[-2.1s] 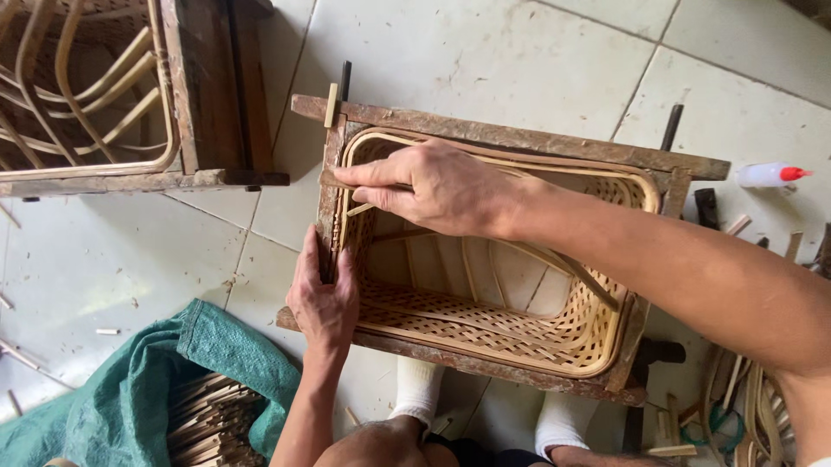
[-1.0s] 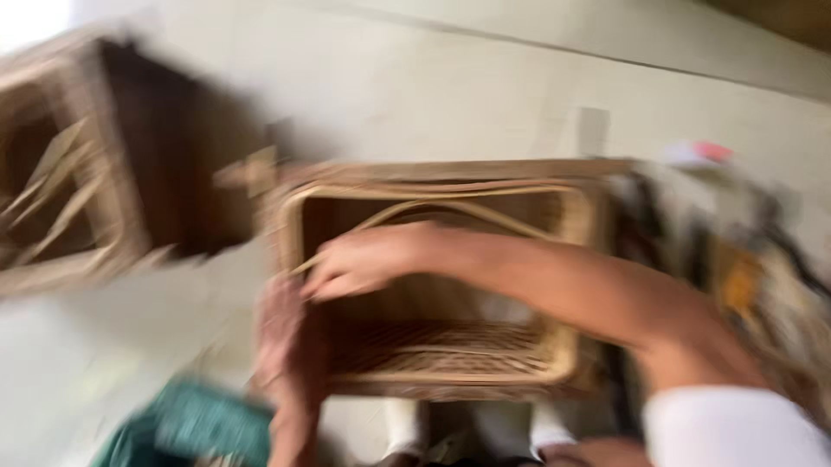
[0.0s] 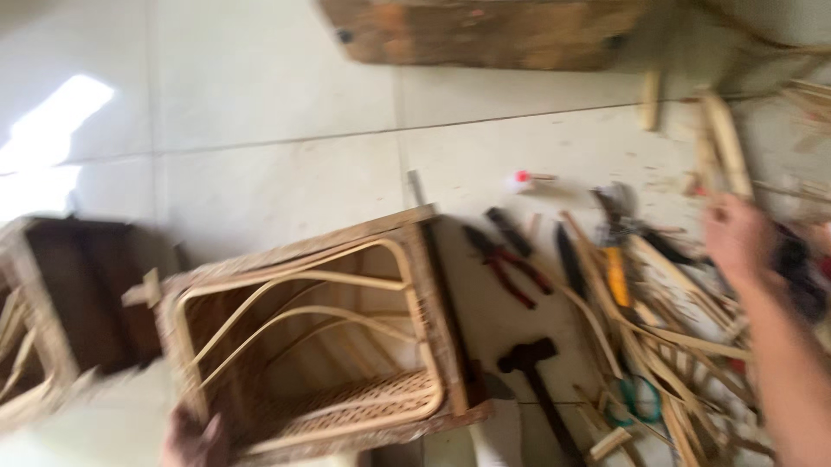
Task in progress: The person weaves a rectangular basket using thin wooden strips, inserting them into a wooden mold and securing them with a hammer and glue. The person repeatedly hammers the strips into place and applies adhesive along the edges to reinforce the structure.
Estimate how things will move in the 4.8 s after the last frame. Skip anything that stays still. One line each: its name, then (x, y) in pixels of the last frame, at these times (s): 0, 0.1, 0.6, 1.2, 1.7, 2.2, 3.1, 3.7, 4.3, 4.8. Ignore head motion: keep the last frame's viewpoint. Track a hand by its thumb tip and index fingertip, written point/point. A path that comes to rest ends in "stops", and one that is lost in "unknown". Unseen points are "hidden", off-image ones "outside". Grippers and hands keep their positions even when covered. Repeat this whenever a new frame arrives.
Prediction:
wooden mold with woven basket: (312, 340) (320, 323) (276, 338) (253, 344) (249, 340) (231, 358) (275, 338) (297, 311) (286, 316) (260, 340)
red-handled pliers: (504, 263) (504, 263) (504, 263) (504, 263) (504, 263) (504, 263) (504, 263) (504, 263) (386, 318) (265, 374)
long bent bamboo strip: (727, 149) (727, 144) (480, 270) (298, 332) (322, 344) (308, 328) (292, 302) stops
left hand: (230, 392)/(194, 373) (226, 390)/(198, 383) (208, 391)/(166, 376) (198, 394)/(155, 381) (197, 397)/(156, 384) (185, 406)/(162, 384) (219, 392)/(173, 370) (203, 419)/(191, 402) (223, 411)/(187, 417) (195, 409)/(208, 380)
right hand: (699, 212)/(711, 219) (679, 216)/(691, 220) (402, 239)/(405, 218) (118, 377)/(101, 365) (148, 387)/(141, 377) (186, 399)/(187, 383) (391, 297)/(384, 282) (515, 290)/(520, 267) (459, 278)/(444, 264) (270, 409)/(285, 379)

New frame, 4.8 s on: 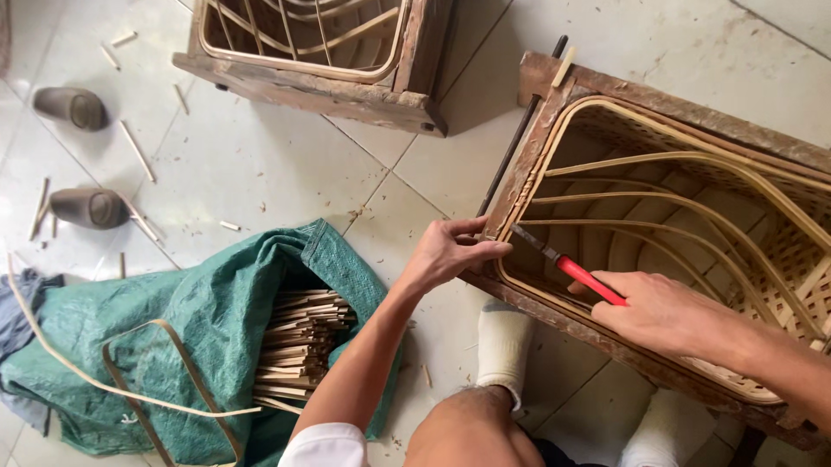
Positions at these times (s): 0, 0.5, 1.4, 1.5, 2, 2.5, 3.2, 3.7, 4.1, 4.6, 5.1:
wooden mold with woven basket: (669, 253) (670, 231) (687, 237) (679, 236) (661, 235) (663, 233) (649, 223) (666, 243) (628, 234) (623, 236) (617, 236)
red-handled pliers: (571, 269) (564, 259) (562, 278) (595, 246) (588, 200) (582, 197) (556, 188) outside outside (817, 275) (815, 274)
left hand: (500, 250)/(488, 225) (502, 249)/(486, 221) (505, 266)/(481, 238) (516, 248)/(484, 193) (504, 220)/(497, 181) (502, 222)/(496, 176) (496, 215)/(489, 168) (750, 181)/(816, 108) (771, 196)/(794, 131) (766, 185)/(829, 126) (768, 176)/(823, 127)
right hand: (596, 312)/(584, 287) (608, 301)/(627, 305) (600, 321)/(607, 310) (628, 302)/(623, 288) (623, 241)/(621, 237) (624, 238)/(621, 235) (587, 229)/(607, 237) outside outside/(797, 396) (813, 287)/(752, 272) (801, 288)/(757, 280)

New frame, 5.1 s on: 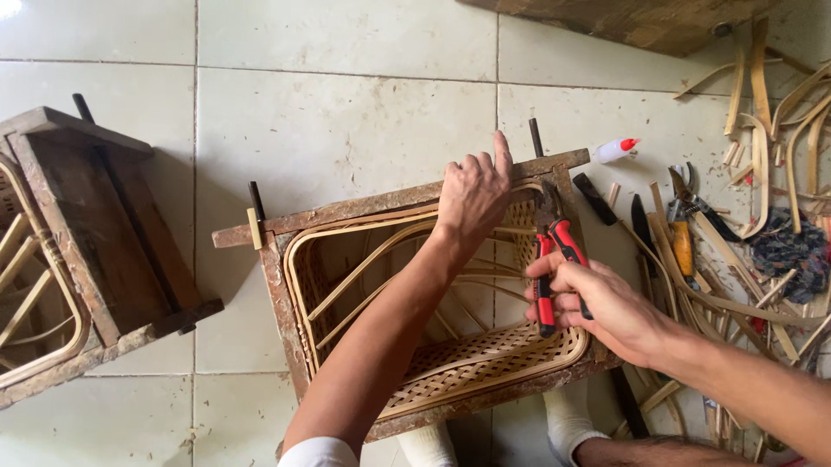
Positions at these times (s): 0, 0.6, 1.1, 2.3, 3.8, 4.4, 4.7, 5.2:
wooden mold with woven basket: (431, 298) (449, 286) (435, 303) (450, 289) (457, 293) (463, 273) (471, 274) (467, 280)
red-handled pliers: (556, 253) (604, 230) (619, 291) hidden (653, 310) stops
short bent bamboo strip: hidden hidden hidden (658, 269) (600, 256) stops
short bent bamboo strip: hidden hidden hidden hidden hidden (674, 245) (557, 258) (528, 264)
left hand: (491, 179)/(492, 131) (472, 185)/(471, 156) (472, 270)/(459, 211) (498, 405)/(491, 371) (451, 254)/(449, 213) (491, 412)/(479, 374) (479, 405)/(487, 368) (458, 324)/(473, 281)
right hand: (555, 272)/(532, 275) (596, 253)/(580, 273) (617, 321)/(630, 314) (645, 212)/(648, 176) (661, 225)/(663, 213) (639, 206)/(638, 173) (538, 210)/(538, 178) (497, 223)/(494, 193)

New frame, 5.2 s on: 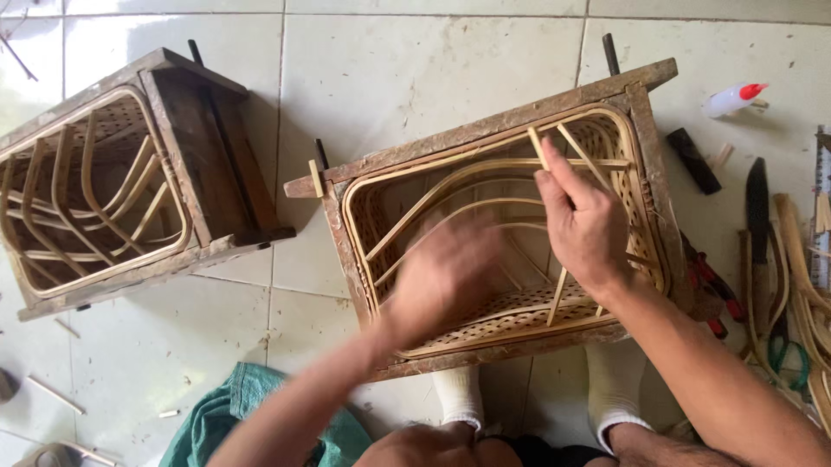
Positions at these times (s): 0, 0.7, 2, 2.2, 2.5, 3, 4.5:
wooden mold with woven basket: (500, 231) (483, 236) (512, 227) (515, 221) (509, 214) (507, 234) (523, 221)
short bent bamboo strip: (561, 221) (560, 241) (565, 207) stops
short bent bamboo strip: hidden hidden (599, 200) (523, 230) (513, 226) (510, 260) (521, 220)
left hand: (487, 272)/(504, 232) (483, 169)/(525, 120) (488, 364)/(484, 322) (488, 361)/(483, 322) (485, 361)/(481, 316) (443, 180)/(471, 142) (460, 361)/(451, 321)
right hand: (541, 177)/(543, 147) (510, 190)/(517, 158) (568, 172)/(571, 134) (493, 175)/(488, 139) (485, 177)/(482, 140) (476, 189)/(467, 167) (580, 170)/(575, 128)

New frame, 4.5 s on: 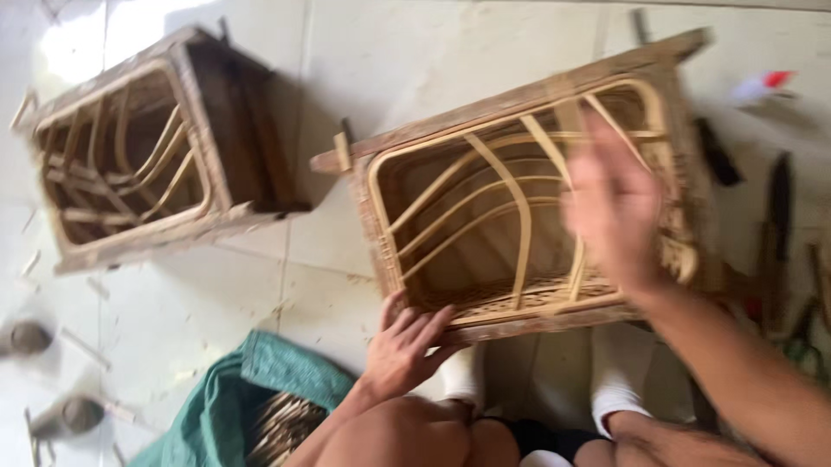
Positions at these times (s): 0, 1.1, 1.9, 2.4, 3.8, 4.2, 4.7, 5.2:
wooden mold with woven basket: (526, 208) (553, 201) (507, 190) (511, 183) (542, 187) (555, 184) (525, 175) (515, 172)
dark hammer: (703, 379) (703, 379) (703, 379) (684, 320) (502, 343) (424, 362) (595, 343) (786, 321)
short bent bamboo strip: (578, 188) (469, 236) (463, 199) stops
left hand: (458, 345)/(450, 305) (387, 163)/(416, 129) (446, 337)/(458, 305) (432, 332)/(446, 303) (394, 314)/(390, 282) (377, 286)/(385, 267) (439, 339)/(439, 299) (435, 318)/(464, 292)
right hand: (583, 152)/(578, 109) (428, 191)/(427, 162) (799, 267)/(796, 254) (663, 324)/(688, 305) (570, 337)/(548, 296) (491, 361)/(461, 314) (689, 333)/(689, 280) (741, 325)/(754, 309)

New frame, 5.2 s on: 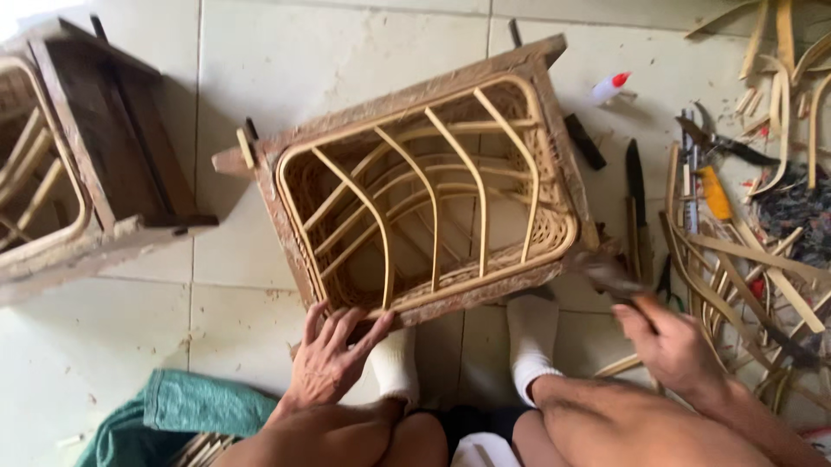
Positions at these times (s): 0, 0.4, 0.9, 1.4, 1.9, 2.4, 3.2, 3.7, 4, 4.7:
wooden mold with woven basket: (426, 197) (427, 200) (431, 212) (435, 210) (437, 203) (443, 198) (440, 197) (448, 197) (447, 187) (447, 188)
dark hammer: (623, 288) (634, 239) (593, 100) (473, 49) (415, 69) (387, 79) (302, 129) (251, 160) (261, 276) (309, 336)
left hand: (363, 345)/(388, 313) (325, 309)/(313, 274) (310, 276)/(289, 253) (309, 277)/(290, 256) (310, 275)/(295, 252) (325, 302)/(301, 272) (320, 301)/(298, 272) (320, 306)/(304, 280) (267, 309)/(298, 288) (251, 314)/(284, 292)
right hand: (622, 312)/(630, 298) (630, 270)/(626, 266) (606, 143)/(592, 130) (498, 83)/(486, 69) (447, 102)/(437, 90) (431, 109)/(418, 87) (356, 149)/(336, 119) (314, 173)/(295, 143) (302, 296)/(267, 255) (343, 347)/(306, 308)

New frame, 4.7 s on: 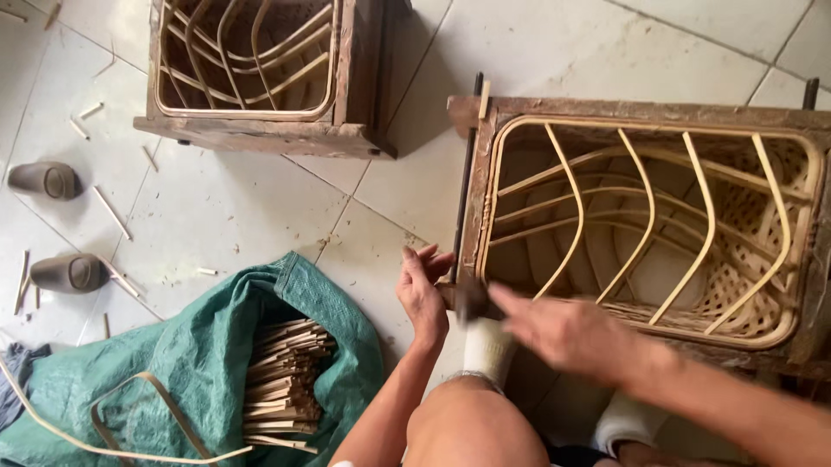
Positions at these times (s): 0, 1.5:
wooden mold with woven basket: (647, 231) (595, 200)
dark hammer: (487, 305) (771, 388)
left hand: (407, 250)/(435, 244) (489, 255)/(461, 232)
right hand: (506, 329)/(490, 278) (755, 418)/(755, 416)

